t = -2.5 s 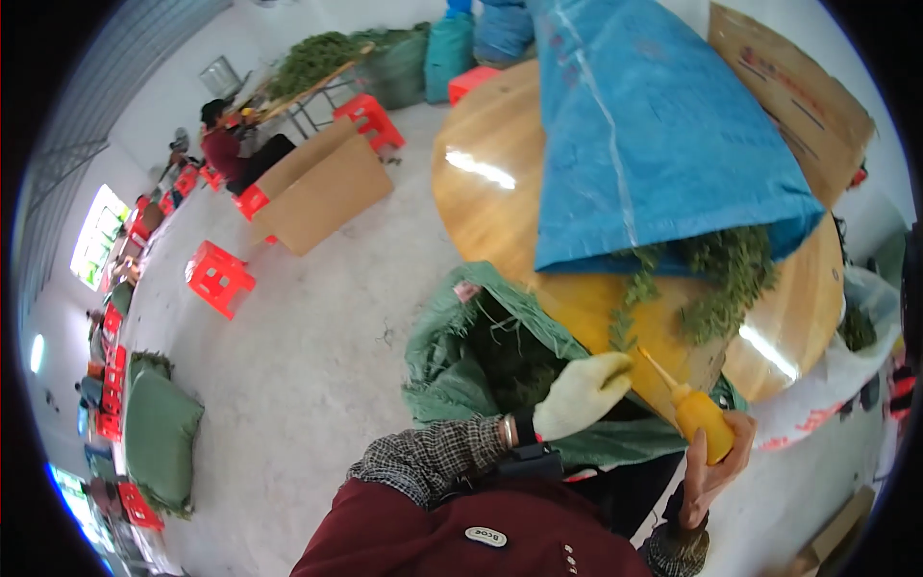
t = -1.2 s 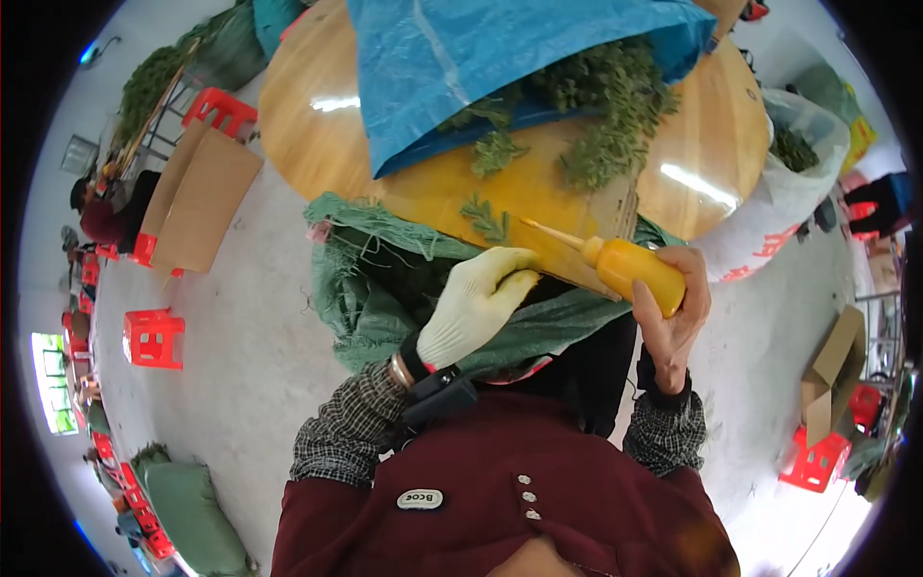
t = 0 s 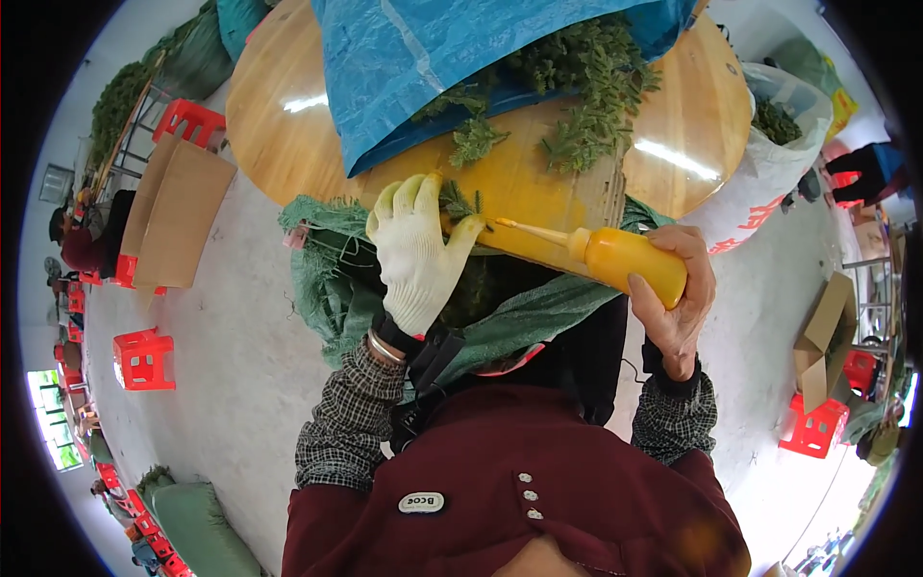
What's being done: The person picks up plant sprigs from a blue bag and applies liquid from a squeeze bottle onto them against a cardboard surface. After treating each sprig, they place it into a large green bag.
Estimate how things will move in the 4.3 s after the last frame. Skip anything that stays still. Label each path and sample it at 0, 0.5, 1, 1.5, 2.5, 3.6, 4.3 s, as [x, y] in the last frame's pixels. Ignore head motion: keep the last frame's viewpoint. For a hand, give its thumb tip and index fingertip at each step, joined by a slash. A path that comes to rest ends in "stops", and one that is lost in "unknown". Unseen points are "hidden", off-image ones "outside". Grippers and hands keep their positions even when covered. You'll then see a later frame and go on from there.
yellow squeeze bottle: [629, 263] [581, 248] [584, 256] [614, 284] [649, 213] [613, 278] [592, 268]
green plant sprig: [476, 140] [476, 140] [476, 140] [476, 140] [476, 140] [458, 220] [457, 211]
right hand: [631, 277]/[656, 243] [583, 266]/[606, 224] [583, 269]/[600, 238] [610, 304]/[638, 268] [646, 227]/[680, 198] [606, 294]/[639, 255] [589, 287]/[616, 246]

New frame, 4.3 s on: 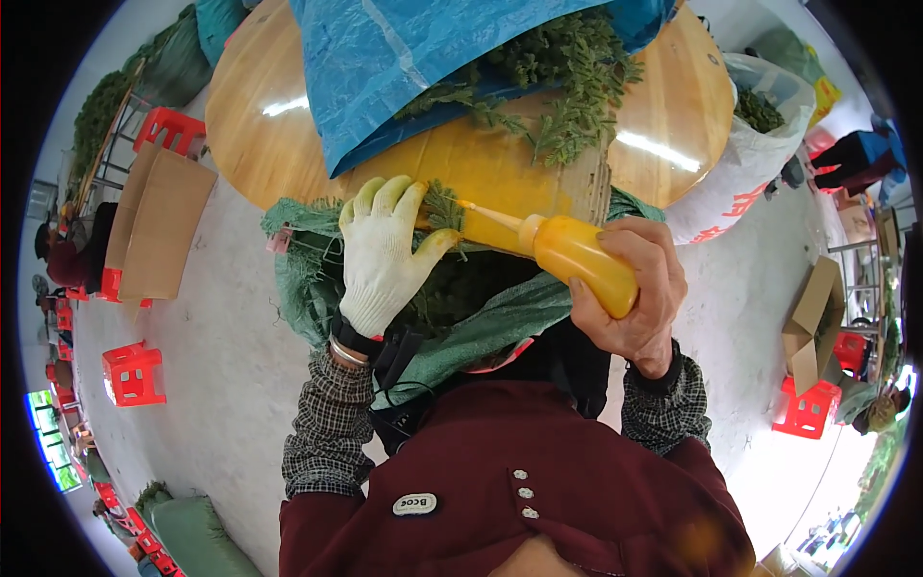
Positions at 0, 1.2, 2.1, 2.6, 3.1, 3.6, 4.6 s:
yellow squeeze bottle: [580, 260] [567, 327] [559, 334] [569, 347] [588, 347] [615, 347] [622, 245]
green plant sprig: [495, 117] [495, 117] [495, 117] [495, 117] [495, 117] [495, 117] [485, 139]
left hand: [442, 234]/[418, 186] [447, 236]/[416, 185] [447, 236]/[419, 187] [447, 236]/[419, 186] [443, 236]/[414, 186] [436, 232]/[418, 195] [467, 169]/[445, 146]
right hand: [577, 279]/[604, 237] [559, 336]/[589, 311] [554, 343]/[583, 320] [563, 360]/[594, 337] [580, 362]/[617, 336] [608, 362]/[644, 336] [617, 259]/[652, 229]

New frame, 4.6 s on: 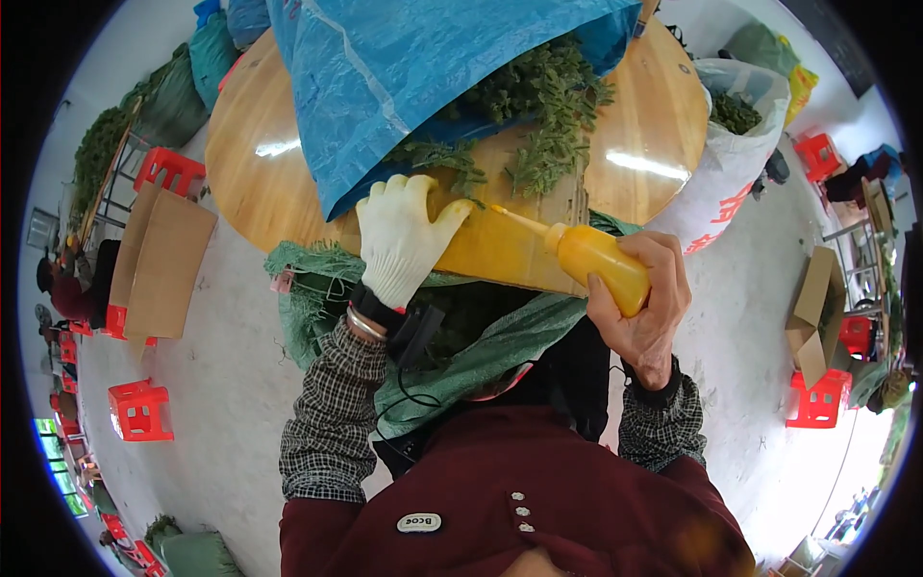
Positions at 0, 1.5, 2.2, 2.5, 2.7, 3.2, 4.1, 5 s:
yellow squeeze bottle: [598, 264] [607, 282] [589, 279] [574, 258] [583, 256] [553, 273] [589, 265] [603, 289]
green plant sprig: [466, 176] [444, 236] [450, 225] [451, 226] [451, 224] [452, 222] hidden [464, 229]
left hand: [453, 206]/[431, 185] [408, 236]/[415, 217] [444, 241]/[416, 208] [447, 242]/[419, 210] stops
right hand: [596, 278]/[625, 246] [608, 296]/[633, 255] [586, 291]/[613, 255] [580, 276]/[594, 232] [587, 273]/[600, 227] [553, 284]/[564, 252] [589, 281]/[612, 238] [599, 306]/[622, 270]

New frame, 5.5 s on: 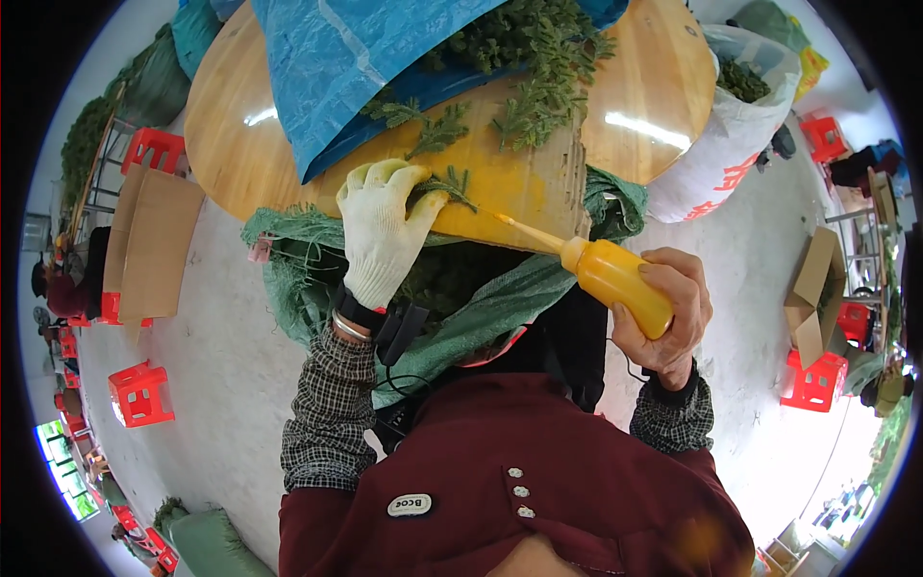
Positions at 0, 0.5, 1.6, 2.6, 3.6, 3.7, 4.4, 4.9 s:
yellow squeeze bottle: [620, 284] [625, 217] [588, 215] [581, 247] [582, 255] [586, 258] [615, 242] [572, 317]
green plant sprig: [440, 131] [440, 131] [453, 157] [456, 159] [454, 159] [455, 160] [457, 168] hidden
green plant sprig: [397, 111] [397, 111] [397, 111] [397, 111] [397, 111] [397, 111] [397, 111] [398, 132]
left hand: [438, 199]/[420, 176] [398, 231]/[381, 202] [457, 184]/[433, 143] [458, 186]/[435, 147] [459, 189]/[433, 146] [460, 189]/[433, 146] [451, 193]/[432, 153] [389, 143]/[390, 121]
right hand: [617, 303]/[646, 269] [622, 232]/[651, 202] [587, 230]/[616, 190] [576, 262]/[606, 228] [574, 264]/[604, 236] [576, 268]/[606, 240] [607, 258]/[645, 222] [566, 330]/[597, 295]

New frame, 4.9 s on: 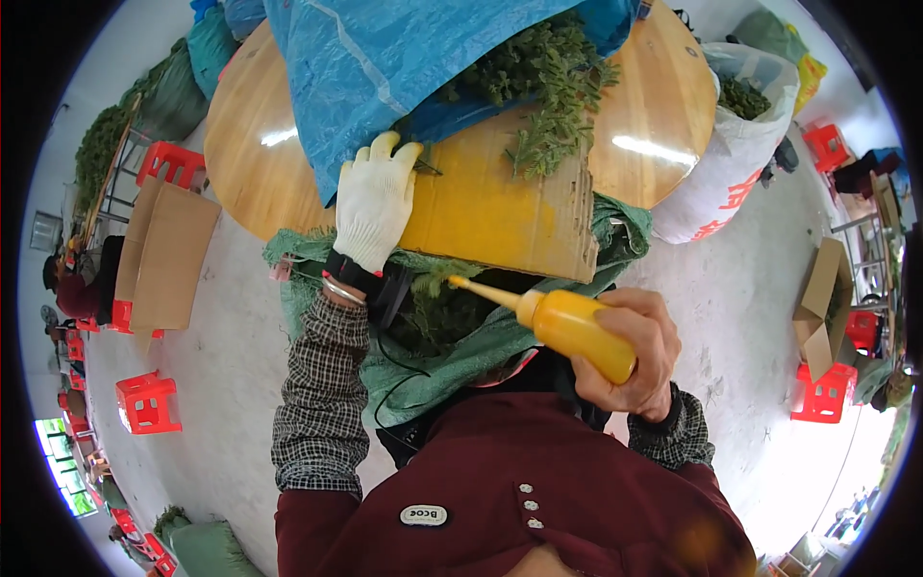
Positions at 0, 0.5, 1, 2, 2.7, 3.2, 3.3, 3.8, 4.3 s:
yellow squeeze bottle: [581, 332] [622, 315] [581, 269] [550, 228] [580, 259] [594, 289] [596, 294] [663, 228] [587, 236]
green plant sprig: [420, 159] [439, 212] [434, 205] [444, 196] [446, 196] [447, 196] [448, 195] [441, 211] hidden
green plant sprig: hidden hidden hidden hidden hidden hidden [530, 155] [530, 155] [455, 188]
left hand: [410, 168]/[410, 148] [436, 236]/[432, 210] [448, 230]/[418, 188] [446, 212]/[413, 181] [447, 212]/[413, 183] [445, 213]/[415, 187] [446, 211]/[416, 187] [422, 223]/[413, 213] [436, 231]/[416, 206]
right hand: [577, 344]/[605, 310] [616, 346]/[646, 297] [581, 285]/[608, 246] [553, 243]/[569, 202] [580, 272]/[600, 235] [590, 302]/[616, 269] [590, 306]/[620, 276] [661, 240]/[694, 216] [586, 248]/[610, 212]

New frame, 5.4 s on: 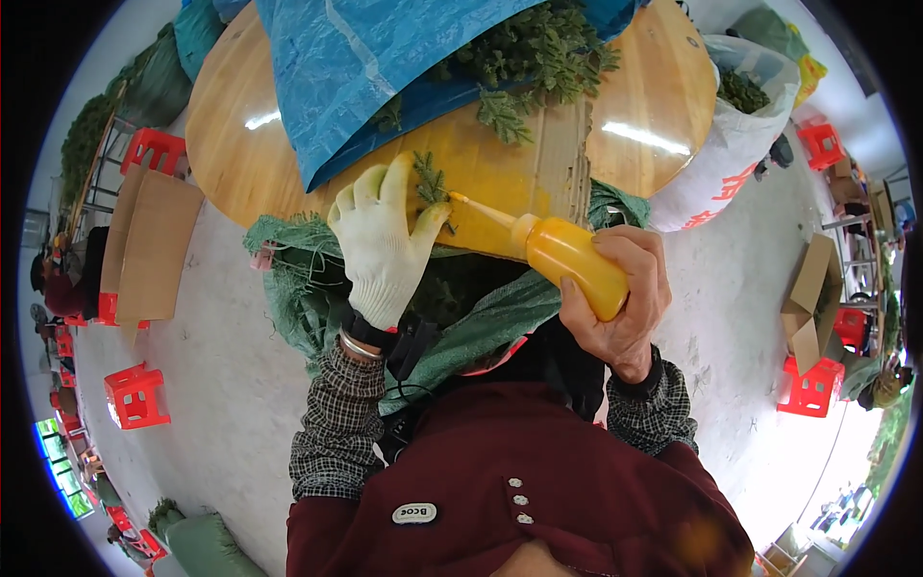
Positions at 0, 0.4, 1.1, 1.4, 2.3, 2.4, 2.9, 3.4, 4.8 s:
yellow squeeze bottle: [573, 263] [570, 261] [562, 271] [561, 274] [570, 295] [575, 299] [596, 319] [585, 309] [624, 199]
left hand: [437, 205]/[400, 167] [434, 214]/[408, 170] [442, 216]/[411, 173] [447, 219]/[411, 175] [451, 222]/[408, 177] [452, 224]/[409, 177] [445, 222]/[406, 174] [444, 223]/[406, 176] [417, 262]/[399, 240]
right hand: [571, 277]/[601, 241] [561, 273]/[595, 242] [555, 278]/[586, 250] [556, 283]/[586, 253] [564, 308]/[595, 282] [568, 312]/[599, 284] [582, 328]/[619, 300] [578, 322]/[609, 293] [625, 206]/[651, 182]

